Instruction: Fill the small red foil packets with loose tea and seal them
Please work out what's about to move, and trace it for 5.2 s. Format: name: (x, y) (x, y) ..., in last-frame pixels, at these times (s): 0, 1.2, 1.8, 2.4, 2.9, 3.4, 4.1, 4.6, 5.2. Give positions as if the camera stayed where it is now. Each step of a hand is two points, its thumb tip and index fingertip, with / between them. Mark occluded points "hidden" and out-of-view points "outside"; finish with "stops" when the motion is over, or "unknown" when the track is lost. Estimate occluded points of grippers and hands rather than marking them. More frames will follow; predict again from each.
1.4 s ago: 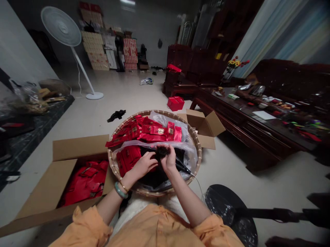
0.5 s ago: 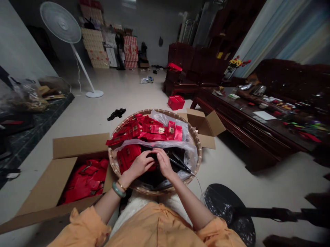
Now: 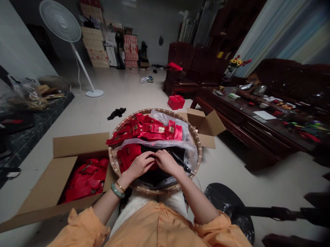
red foil tea packet: (154, 163) (153, 165) (156, 167) (157, 172) (156, 174) (153, 170) (154, 175) stops
black handheld heat sealer: (180, 163) (180, 163) (180, 163) (180, 163) (180, 163) (175, 160) (164, 159) stops
left hand: (152, 162)/(156, 161) (151, 164)/(154, 163) (154, 154)/(154, 153) (163, 167)/(162, 167) (162, 165)/(162, 167) (159, 166)/(157, 164) (163, 169)/(162, 166) (154, 159)/(162, 168) (154, 158)/(162, 167)
right hand: (156, 159)/(151, 157) (154, 166)/(153, 164) (157, 156)/(156, 155) (156, 154)/(159, 157) (154, 155)/(160, 160) (175, 164)/(178, 155) (162, 161)/(161, 159) (162, 160)/(161, 158) (163, 160)/(162, 156)

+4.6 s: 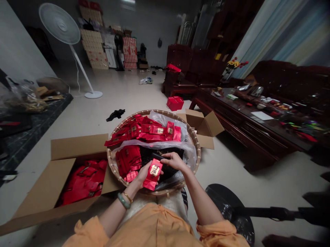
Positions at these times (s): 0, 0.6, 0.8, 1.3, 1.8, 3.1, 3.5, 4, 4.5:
red foil tea packet: (153, 174) (153, 174) (153, 173) (153, 173) (153, 173) (153, 136) stops
red foil tea packet: hidden hidden hidden hidden hidden hidden hidden (132, 160) (153, 163)
black handheld heat sealer: (161, 158) (162, 158) (162, 158) (162, 157) (161, 157) (174, 159) (174, 159) (172, 161) (181, 165)
left hand: (153, 160)/(161, 169) (152, 159)/(161, 168) (153, 159)/(160, 168) (152, 159)/(160, 168) (152, 159)/(160, 168) (136, 156)/(135, 157) (132, 160)/(131, 158) (134, 155)/(135, 157) (152, 163)/(153, 160)
right hand: (161, 161)/(159, 159) (161, 161)/(160, 157) (161, 161)/(160, 157) (161, 160)/(160, 156) (161, 160)/(161, 157) (172, 162)/(175, 156) (173, 163)/(176, 155) (164, 162)/(166, 152) (161, 157)/(159, 150)

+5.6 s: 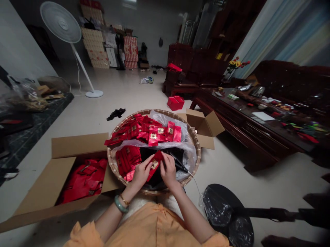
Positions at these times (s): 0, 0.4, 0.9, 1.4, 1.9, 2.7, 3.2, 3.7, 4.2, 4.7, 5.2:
red foil tea packet: (154, 165) (154, 166) (155, 166) (155, 166) (156, 167) (155, 163) (154, 167) (154, 163) (154, 161) (148, 159) (145, 157)
left hand: (153, 164)/(155, 156) (151, 164)/(154, 157) (153, 165)/(156, 160) (154, 165)/(156, 157) (154, 166)/(156, 161) (145, 154)/(149, 158) (148, 156)/(151, 161) (151, 166)/(156, 155) (151, 167)/(154, 155) (147, 163)/(148, 154) (145, 161)/(144, 152)
right hand: (163, 162)/(161, 152) (165, 162)/(161, 153) (161, 160)/(162, 161) (162, 161)/(161, 155) (164, 159)/(163, 161) (160, 164)/(157, 161) (161, 163)/(154, 165) (161, 151)/(150, 160) (158, 150)/(149, 158) (164, 148)/(157, 155) (146, 170)/(149, 158)

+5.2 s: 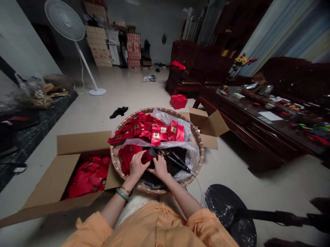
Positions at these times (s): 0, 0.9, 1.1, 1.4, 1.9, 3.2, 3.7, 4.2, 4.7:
red foil tea packet: (148, 156) (150, 157) (150, 157) (152, 158) (156, 159) (157, 161) (155, 160) stops
handful of loose dark tea: hidden (164, 161) (165, 159) (169, 156) (167, 151) (163, 155) hidden hidden hidden
left hand: (148, 160)/(146, 151) (150, 161)/(149, 152) (151, 161)/(149, 153) (152, 162)/(151, 154) (156, 164)/(156, 155) (158, 165)/(157, 156) (158, 162)/(154, 153) stops
right hand: (149, 168)/(152, 156) (167, 154)/(163, 156) (168, 152)/(162, 153) (173, 149)/(170, 150) (178, 144)/(170, 145) (173, 142)/(163, 143) (160, 157)/(157, 154) (159, 156)/(156, 152) (162, 159)/(159, 156)

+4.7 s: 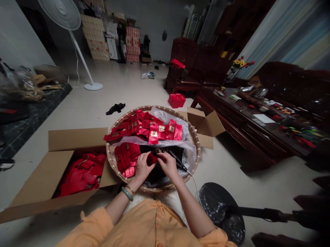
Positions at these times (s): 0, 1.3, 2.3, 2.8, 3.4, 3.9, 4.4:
red foil tea packet: (152, 159) (154, 159) (155, 162) (155, 163) (154, 162) (156, 165) (156, 165)
left hand: (153, 161)/(151, 153) (153, 160)/(154, 152) (152, 162)/(154, 158) (152, 163)/(154, 159) (152, 163)/(154, 158) (159, 163)/(160, 160) (158, 155)/(158, 157)
right hand: (159, 158)/(157, 154) (160, 158)/(158, 157) (162, 161)/(158, 161) (160, 162)/(157, 165) (157, 162)/(155, 161) (163, 153)/(163, 152) (159, 156)/(160, 156)

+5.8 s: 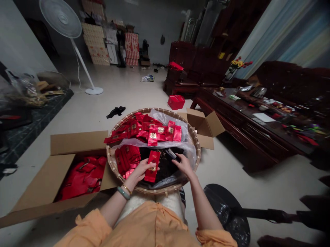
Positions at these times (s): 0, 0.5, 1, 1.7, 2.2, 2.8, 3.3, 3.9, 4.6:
red foil tea packet: (152, 166) (154, 171) (154, 171) (154, 171) (153, 171) (153, 171) (154, 171) (159, 167) (165, 134)
black handheld heat sealer: (174, 156) (163, 157) (163, 156) (162, 157) (163, 156) (162, 155) (163, 153) (169, 158) (175, 164)
left hand: (156, 164)/(156, 161) (161, 168)/(160, 165) (154, 158)/(161, 163) (154, 157)/(161, 163) (158, 152)/(161, 153) (158, 151)/(160, 153) (161, 159)/(161, 153) (157, 152)/(159, 155) (141, 156)/(141, 151)
right hand: (173, 160)/(174, 154) (164, 161)/(162, 156) (163, 160)/(160, 155) (164, 161)/(162, 156) (162, 158)/(161, 156) (159, 155)/(161, 155) (163, 153)/(162, 154) (168, 153)/(166, 152) (176, 137)/(179, 134)

